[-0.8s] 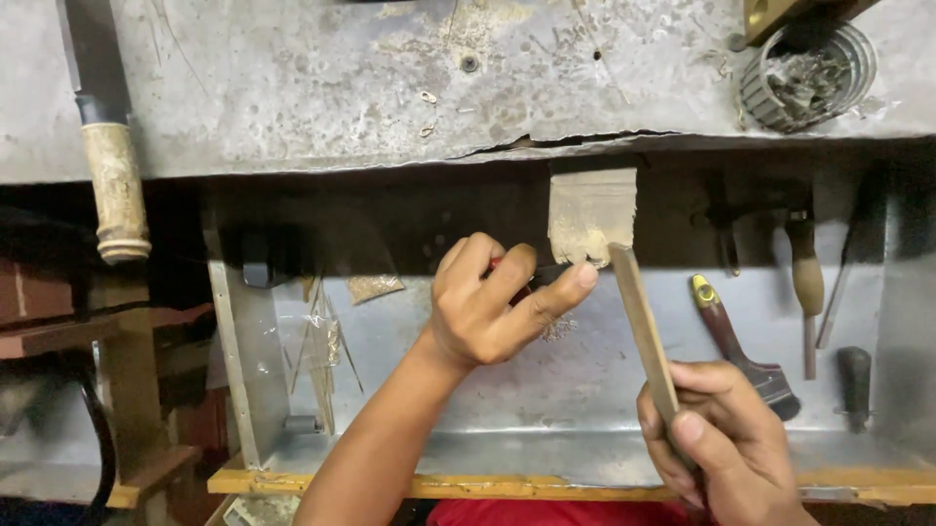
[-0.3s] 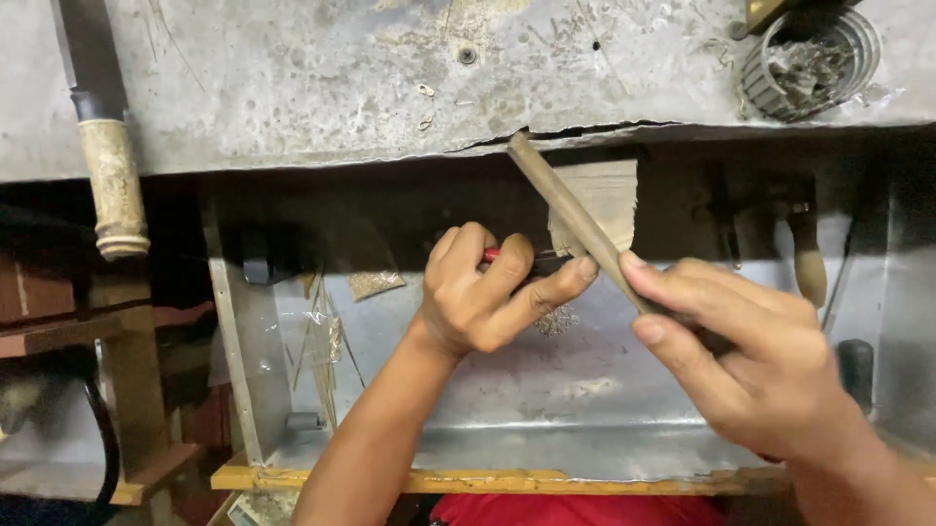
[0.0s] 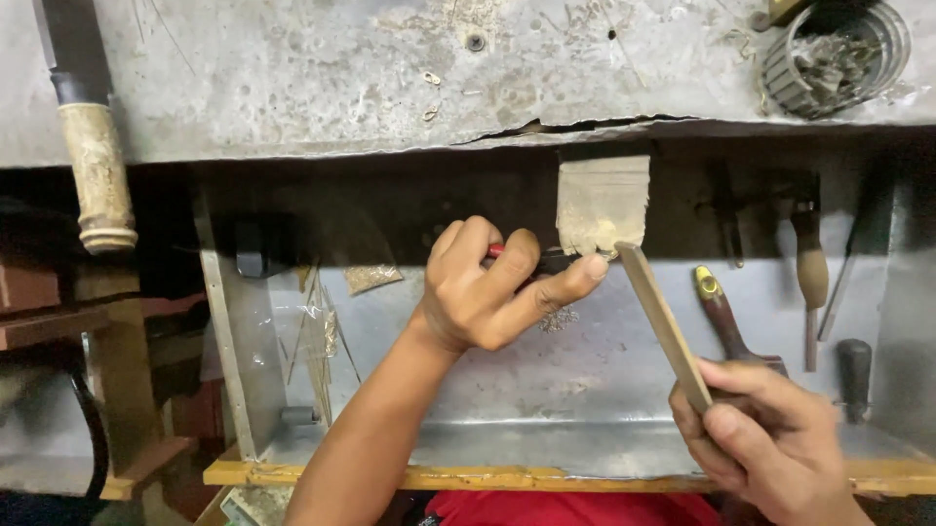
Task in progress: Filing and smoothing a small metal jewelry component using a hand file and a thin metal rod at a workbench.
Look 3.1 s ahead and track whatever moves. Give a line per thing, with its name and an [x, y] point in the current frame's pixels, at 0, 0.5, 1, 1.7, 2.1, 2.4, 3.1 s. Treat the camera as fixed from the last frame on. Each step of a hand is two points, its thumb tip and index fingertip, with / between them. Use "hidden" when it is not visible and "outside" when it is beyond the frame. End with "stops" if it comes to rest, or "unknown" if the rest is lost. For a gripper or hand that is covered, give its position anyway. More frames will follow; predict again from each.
flat metal hand file: [684, 368] [679, 294] [637, 277] [622, 256] [705, 370] [625, 260] [620, 292]
left hand: [555, 251]/[600, 267] [572, 249]/[602, 260] [547, 256]/[604, 260] [558, 251]/[605, 247] [580, 250]/[606, 264] [551, 248]/[610, 246] [588, 268]/[586, 256]
right hand: [718, 416]/[698, 358] [702, 350]/[698, 282] [653, 324]/[654, 273] [648, 315]/[639, 256] [724, 411]/[714, 356] [655, 320]/[642, 261] [646, 340]/[639, 284]

